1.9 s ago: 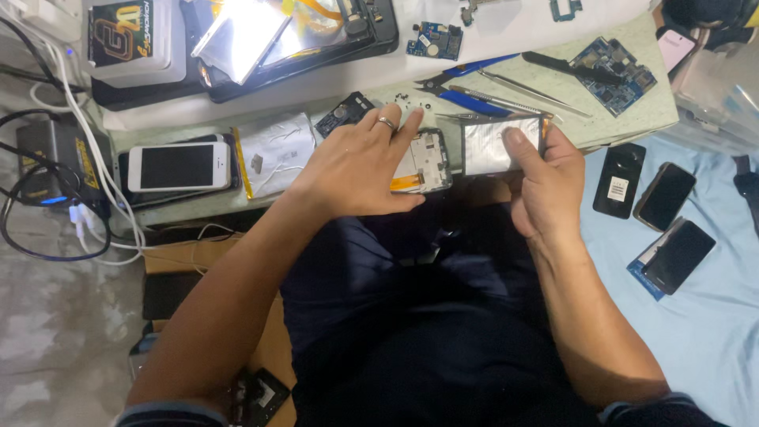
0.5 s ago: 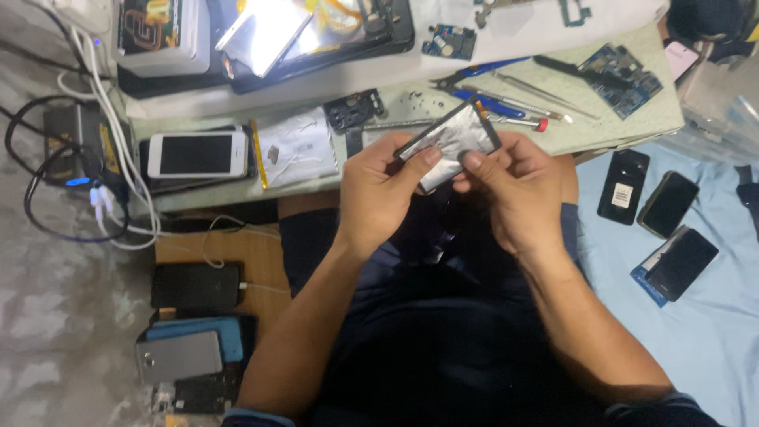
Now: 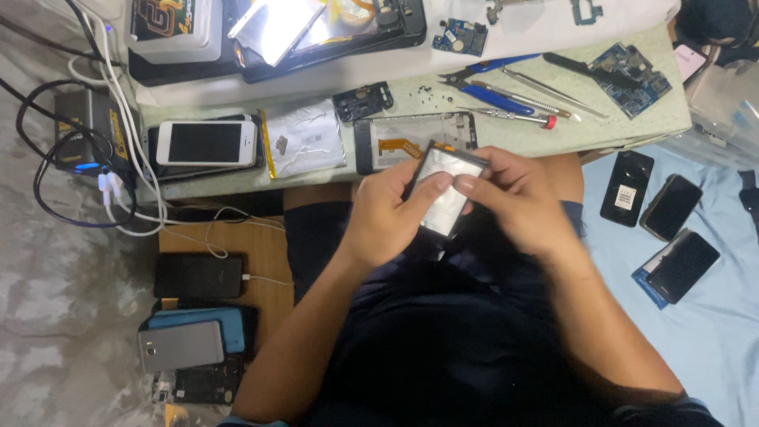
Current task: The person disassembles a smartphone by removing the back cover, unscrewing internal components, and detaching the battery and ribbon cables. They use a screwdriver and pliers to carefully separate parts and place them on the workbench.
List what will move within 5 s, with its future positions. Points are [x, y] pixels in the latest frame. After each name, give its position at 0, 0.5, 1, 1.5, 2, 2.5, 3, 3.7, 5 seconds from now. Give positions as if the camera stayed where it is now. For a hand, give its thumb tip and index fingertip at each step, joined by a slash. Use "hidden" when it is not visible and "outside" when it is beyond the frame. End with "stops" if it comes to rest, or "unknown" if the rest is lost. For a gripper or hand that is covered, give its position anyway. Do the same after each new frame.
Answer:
silver phone battery with black edges: [444, 192] [385, 215] [381, 224] [345, 229] [300, 229] [195, 277] [182, 263] [183, 281] [180, 313]
left hand: [441, 183]/[446, 181] [381, 197]/[389, 206] [375, 207]/[385, 213] [331, 213]/[354, 225] [275, 221]/[303, 217] [164, 281]/[202, 271] [173, 257]/[179, 259] [182, 269]/[191, 280] [200, 290]/[205, 316]
right hand: [460, 185]/[454, 175] [394, 238]/[394, 246] [387, 241]/[387, 252] [342, 228]/[340, 216] [291, 230]/[291, 223] [272, 336]/[280, 311] [288, 331]/[298, 313] [288, 328]/[293, 310] [293, 320]/[296, 305]

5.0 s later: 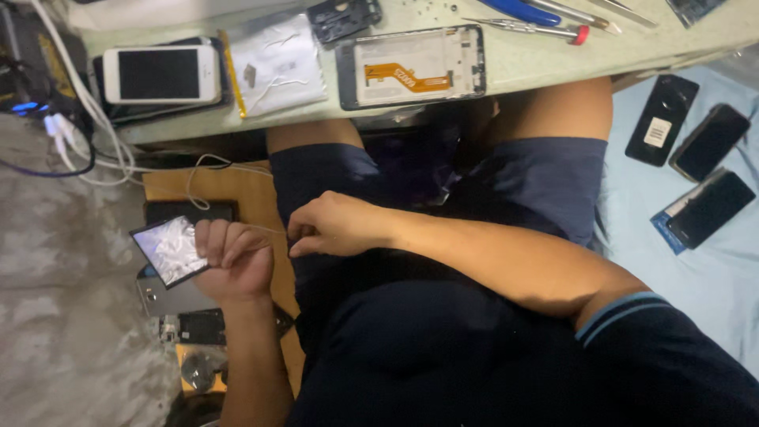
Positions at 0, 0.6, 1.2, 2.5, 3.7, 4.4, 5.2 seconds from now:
silver phone battery with black edges: [171, 250] [198, 206] [231, 195] [210, 127] [282, 46] stops
left hand: [192, 226]/[201, 253] [186, 212]/[197, 201] [246, 206]/[236, 193] [232, 141]/[174, 107] [350, 137]/[347, 132] [449, 125]/[448, 91] [443, 108]/[446, 71]
right hand: [295, 256]/[297, 241] [295, 252]/[297, 240] [289, 256]/[291, 245] [293, 248]/[294, 243] [405, 229]/[404, 213] [576, 182]/[565, 185] [585, 131]/[565, 125]

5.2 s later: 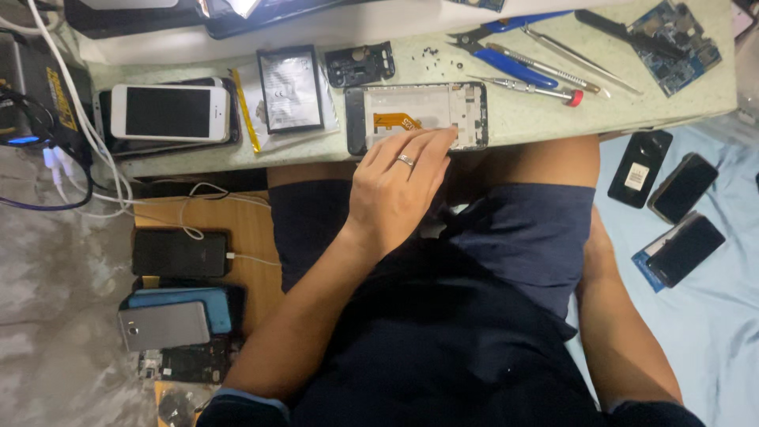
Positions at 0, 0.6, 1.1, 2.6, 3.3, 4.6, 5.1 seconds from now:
phone screen frame with orange ribbon cable: [416, 117] [417, 119] [428, 145] [448, 207] stops
left hand: [445, 157]/[452, 127] [429, 172]/[441, 144] [396, 175]/[405, 163] [417, 254]/[409, 229] [438, 281]/[440, 236] [434, 280]/[441, 241] [441, 280]/[453, 249]
right hand: [566, 174]/[547, 167] [583, 176]/[563, 166] [512, 172]/[488, 160] [473, 185]/[483, 138] [465, 219]/[450, 130] [463, 226]/[448, 131] [492, 202]/[447, 130]

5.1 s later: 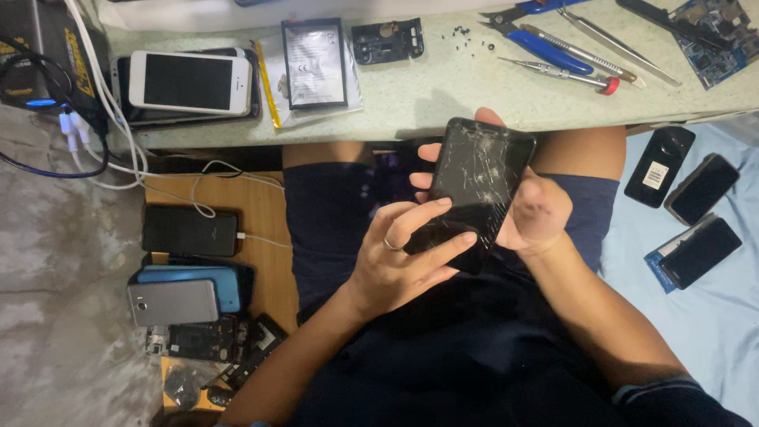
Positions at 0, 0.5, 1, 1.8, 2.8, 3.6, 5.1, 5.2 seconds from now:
phone screen frame with orange ribbon cable: [468, 195] [453, 166] [440, 141] [415, 88] [431, 125] [423, 117] [428, 113] [429, 114]
precision screwdriver with red cap: [562, 74] [562, 74] [562, 74] [562, 74] [557, 75] [606, 76] [614, 80] [606, 95]
left hand: [456, 269]/[474, 238] [463, 270]/[448, 195] [434, 195]/[435, 144] [626, 386]/[659, 364] [440, 172]/[443, 116] [436, 158]/[428, 109] [441, 154]/[430, 105] [441, 154]/[430, 106]
right hand: [522, 189]/[476, 110] [425, 185]/[478, 101] [491, 145]/[474, 130] [465, 98]/[454, 80] [578, 85]/[587, 74] [609, 76]/[622, 53] [575, 98]/[599, 55] [590, 98]/[603, 62]

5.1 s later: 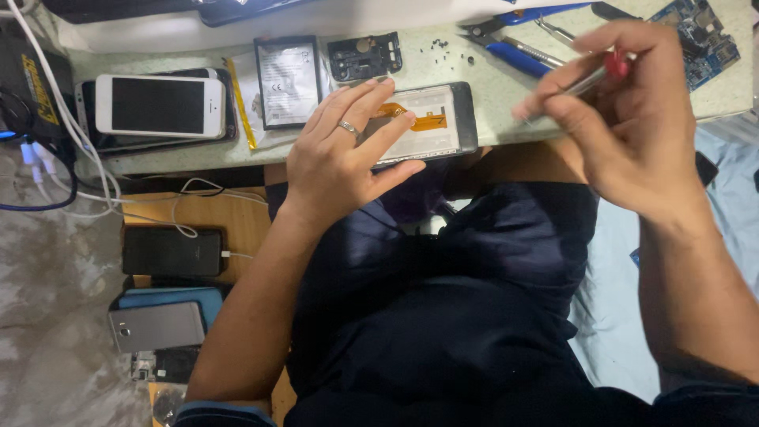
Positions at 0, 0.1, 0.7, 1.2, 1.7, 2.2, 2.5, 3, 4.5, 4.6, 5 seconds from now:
phone screen frame with orange ribbon cable: [407, 125] [407, 125] [407, 124] [403, 125] [407, 125] [431, 151] [441, 173] [452, 173] [457, 179] [456, 179] [465, 197]
precision screwdriver with red cap: [579, 88] [574, 102] [484, 168] [471, 178] [517, 127] [526, 125] [539, 143] [518, 160] [488, 188] [483, 189] [503, 190]
left hand: [421, 163]/[408, 117] [421, 164]/[408, 117] [420, 160]/[409, 116] [417, 161]/[408, 116] [418, 166]/[408, 118] [450, 191]/[433, 137] [451, 191]/[439, 126] [445, 195]/[462, 128] [453, 209]/[458, 139] [454, 210]/[457, 140] [456, 228]/[460, 156]
right hand: [542, 106]/[562, 65] [557, 106]/[567, 71] [471, 158]/[473, 130] [477, 174]/[460, 142] [490, 132]/[489, 115] [480, 138]/[492, 109] [493, 155]/[500, 123] [479, 157]/[496, 129] [465, 155]/[491, 125] [472, 151]/[489, 122] [497, 144]/[491, 131]

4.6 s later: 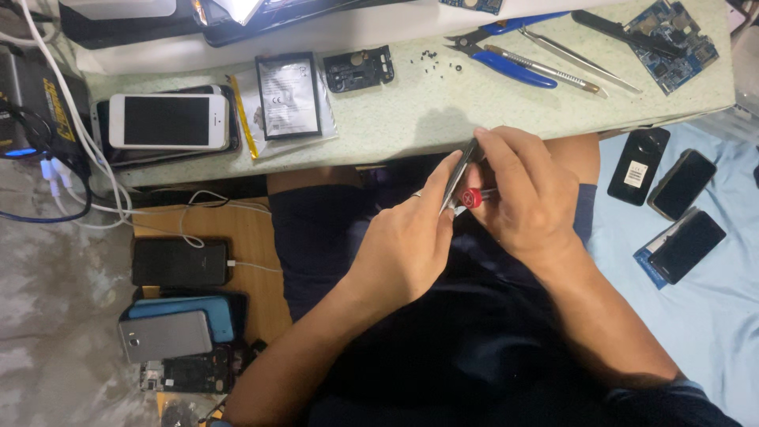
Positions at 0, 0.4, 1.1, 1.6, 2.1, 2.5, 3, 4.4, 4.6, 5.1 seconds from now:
phone screen frame with orange ribbon cable: [453, 186] [462, 204] [426, 199] [433, 223] [427, 226] [433, 221] [431, 215] [405, 190] stops
precision screwdriver with red cap: [479, 196] [498, 197] [556, 145] [548, 177] [556, 194] [540, 209] [497, 223] [547, 141] [655, 95] [558, 58]
left hand: [452, 216]/[452, 149] [454, 234]/[457, 164] [429, 177]/[425, 149] [435, 174]/[432, 146] [428, 170]/[436, 146] [431, 178]/[424, 149] [429, 178]/[414, 136] [414, 156]/[400, 135] stops
right hand: [468, 159]/[482, 131] [491, 151]/[484, 140] [555, 146]/[546, 137] [529, 176]/[532, 167] [532, 189]/[543, 174] [508, 201]/[526, 189] [472, 202]/[475, 191] [539, 124]/[532, 108] [609, 76]/[615, 65] [574, 77]/[581, 66]

